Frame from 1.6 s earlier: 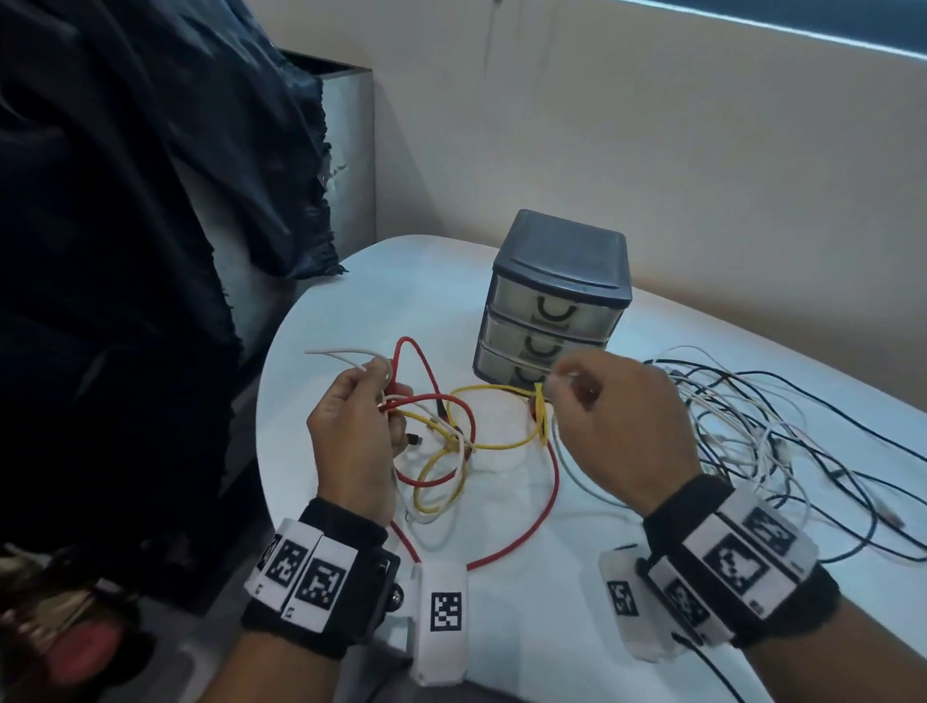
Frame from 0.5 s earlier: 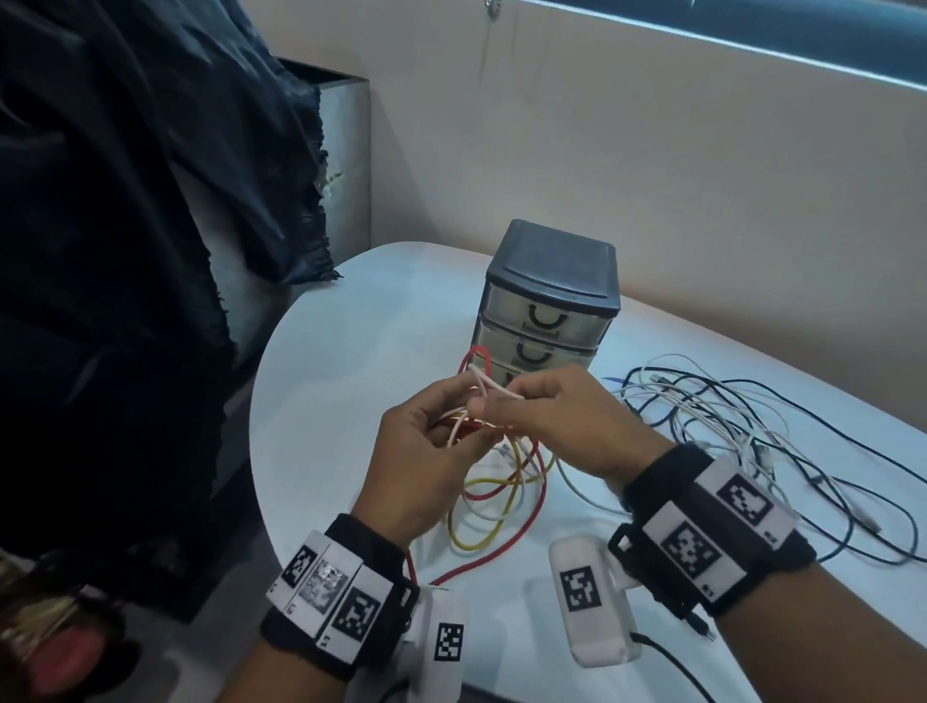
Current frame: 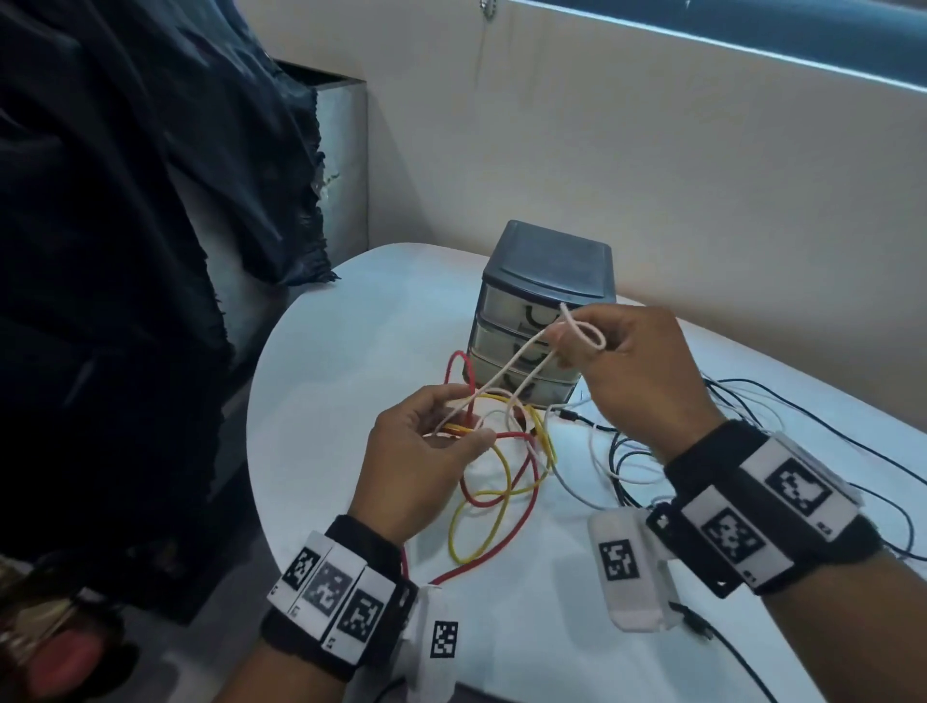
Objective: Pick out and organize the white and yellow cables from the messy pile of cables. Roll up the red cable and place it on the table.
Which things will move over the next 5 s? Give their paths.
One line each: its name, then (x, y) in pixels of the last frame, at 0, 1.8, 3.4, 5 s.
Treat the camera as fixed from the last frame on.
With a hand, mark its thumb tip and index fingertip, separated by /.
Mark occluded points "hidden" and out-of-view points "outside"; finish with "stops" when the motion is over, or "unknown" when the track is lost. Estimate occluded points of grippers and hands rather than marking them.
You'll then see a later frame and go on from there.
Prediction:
red cable: (495, 464) (456, 457) hidden (372, 395)
yellow cable: (500, 464) (548, 444) hidden hidden
white cable: (521, 365) (768, 236) hidden (726, 446)
left hand: (492, 434)/(476, 390) (560, 484)/(508, 410) unknown
right hand: (553, 325)/(541, 336) outside/(898, 67) unknown

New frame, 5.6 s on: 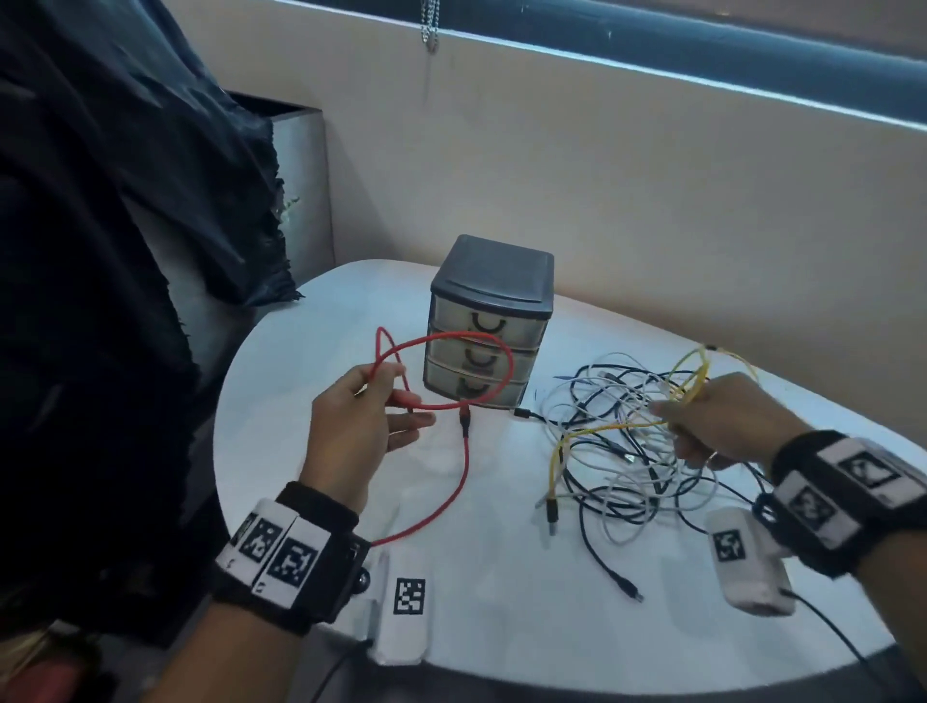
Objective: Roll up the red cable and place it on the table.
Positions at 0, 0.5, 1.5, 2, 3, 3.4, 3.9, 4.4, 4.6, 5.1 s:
red cable: (435, 399) (463, 439) (545, 358) (650, 295) (519, 395) (466, 430) (517, 374) (502, 456) (523, 465) (414, 403)
left hand: (385, 365)/(407, 369) (478, 377)/(499, 401) (526, 307)/(564, 306) (608, 340)/(619, 376) (448, 337)/(455, 365) (369, 316)/(405, 317) (433, 326)/(462, 353) (493, 411)/(501, 435) (509, 446)/(503, 482) (325, 342)/(338, 365)
right hand: (650, 405)/(676, 446) (548, 409)/(563, 385) (566, 395)/(540, 407) (654, 277)/(645, 303) (524, 419)/(503, 418) (500, 459)/(480, 465) (531, 374)/(514, 376) (517, 465)/(508, 478) (529, 449)/(525, 458) (588, 475)/(560, 447)

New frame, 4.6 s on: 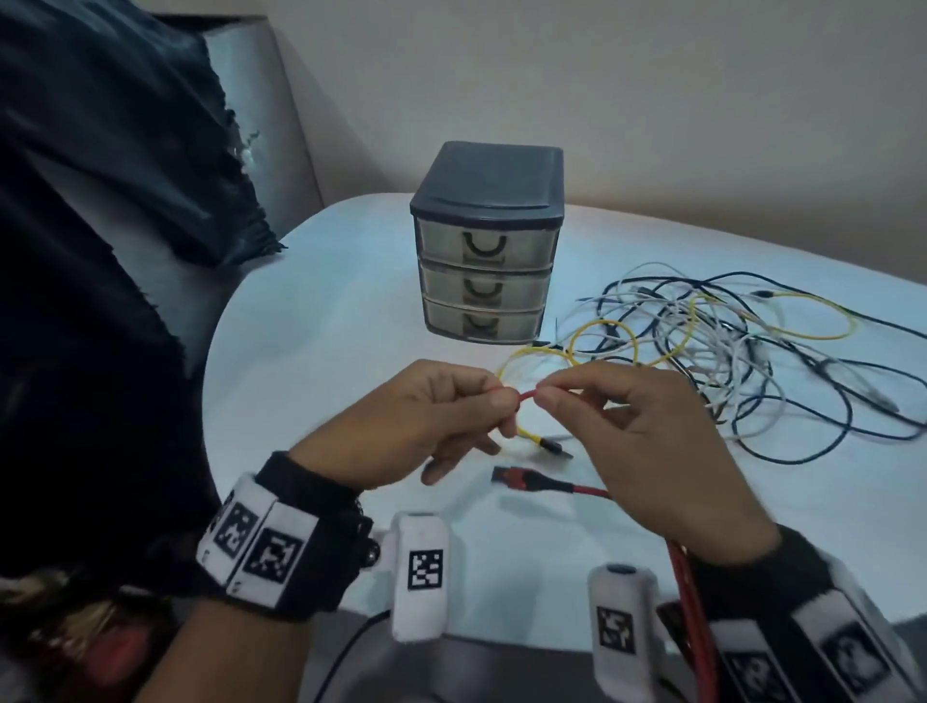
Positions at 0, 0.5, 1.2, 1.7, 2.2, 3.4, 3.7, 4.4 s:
red cable: (533, 413) (406, 352) (544, 296) (422, 158) (529, 193) (490, 378) (501, 390) (490, 424)
left hand: (513, 392)/(509, 437) (287, 293)/(303, 318) (494, 246)/(506, 302) outside unknown
right hand: (541, 392)/(535, 405) (616, 419)/(578, 387) (536, 278)/(535, 249) (480, 299)/(412, 315) (649, 167)/(613, 219) (516, 375)/(489, 413) (541, 363)/(509, 367) (524, 414)/(500, 420)

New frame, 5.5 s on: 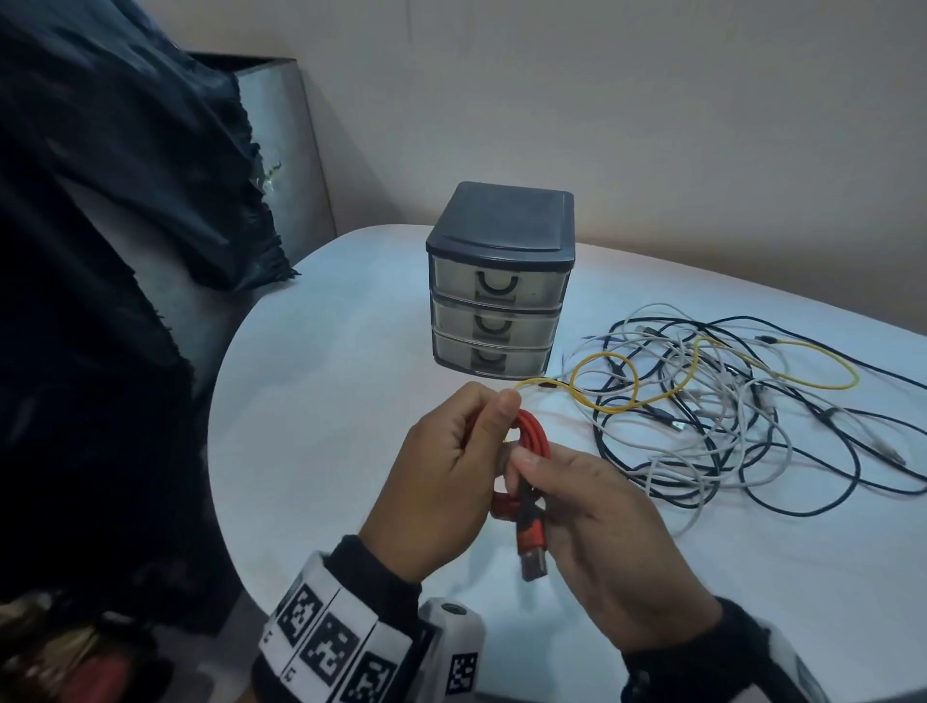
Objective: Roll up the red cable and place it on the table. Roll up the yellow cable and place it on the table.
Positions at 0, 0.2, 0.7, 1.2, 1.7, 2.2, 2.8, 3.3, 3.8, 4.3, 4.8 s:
red cable: (521, 464) (498, 448) (421, 430) (346, 424) stops
yellow cable: (659, 384) (659, 384) (659, 384) (659, 384) (659, 384) (689, 396) (666, 382) (605, 306) (515, 277) (574, 341) (573, 372)
left hand: (512, 393)/(507, 445) (473, 382)/(470, 428) (404, 372)/(416, 417) (339, 412)/(340, 401) (444, 413)/(446, 424) (560, 429)/(538, 435) (522, 371)/(540, 384) (444, 248)/(480, 232) (383, 276)/(411, 237) (540, 315)/(544, 357) (496, 312)/(519, 335)
right hand: (514, 453)/(505, 491) (486, 473)/(482, 489) (477, 417)/(479, 440) (403, 405)/(400, 427) (490, 475)/(496, 471) (587, 475)/(577, 482) (566, 505)/(586, 480) (653, 360)/(678, 360) (568, 323)/(605, 311) (560, 345)/(574, 352) (550, 338)/(551, 343)

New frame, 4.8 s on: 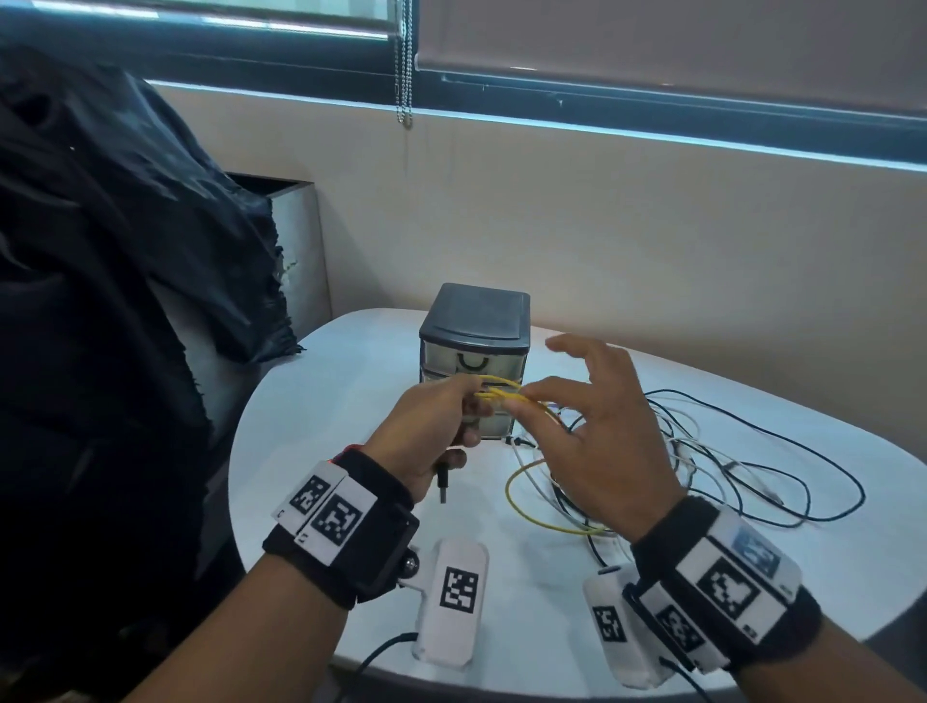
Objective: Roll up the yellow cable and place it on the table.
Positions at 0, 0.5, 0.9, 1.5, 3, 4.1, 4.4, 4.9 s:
yellow cable: (521, 420) (516, 409) (513, 444) (560, 458) (461, 432) (491, 494) (508, 458) (452, 385)
left hand: (474, 383)/(490, 400) (456, 409)/(449, 433) (462, 423)/(450, 442) (471, 487)/(460, 504) (353, 372)/(361, 394) (420, 408)/(442, 428) (490, 444)/(489, 483) (397, 324)/(411, 361)
right hand: (508, 400)/(509, 404) (553, 393)/(566, 391) (532, 445)/(557, 446) (678, 332)/(678, 351) (685, 282)/(701, 240) (451, 530)/(445, 530) (530, 441)/(532, 446) (529, 427)/(511, 442)

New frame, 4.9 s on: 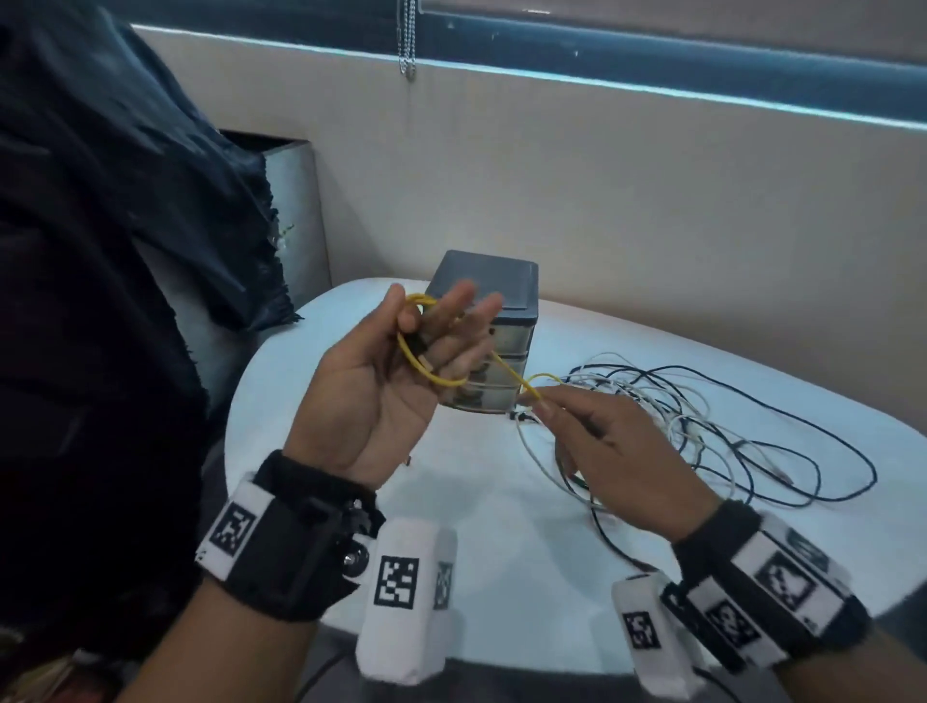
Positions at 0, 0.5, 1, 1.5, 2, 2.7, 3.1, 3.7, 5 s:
yellow cable: (456, 355) (433, 431) (441, 385) (535, 441) (423, 360) (455, 469) (441, 374) (454, 434) (524, 490)
left hand: (398, 286)/(413, 326) (394, 263)/(431, 271) (378, 313)/(441, 303) (467, 439)/(474, 491) (299, 305)/(302, 351) (431, 379)/(454, 408) (407, 334)/(454, 353) (433, 395)/(471, 404) (514, 433)/(511, 469)
right hand: (538, 401)/(518, 415) (469, 497)/(431, 501) (490, 473)/(464, 490) (591, 427)/(591, 444) (611, 455)/(611, 458) (540, 571)/(519, 568) (514, 412)/(504, 423) (489, 482)/(479, 494) (526, 448)/(510, 458)

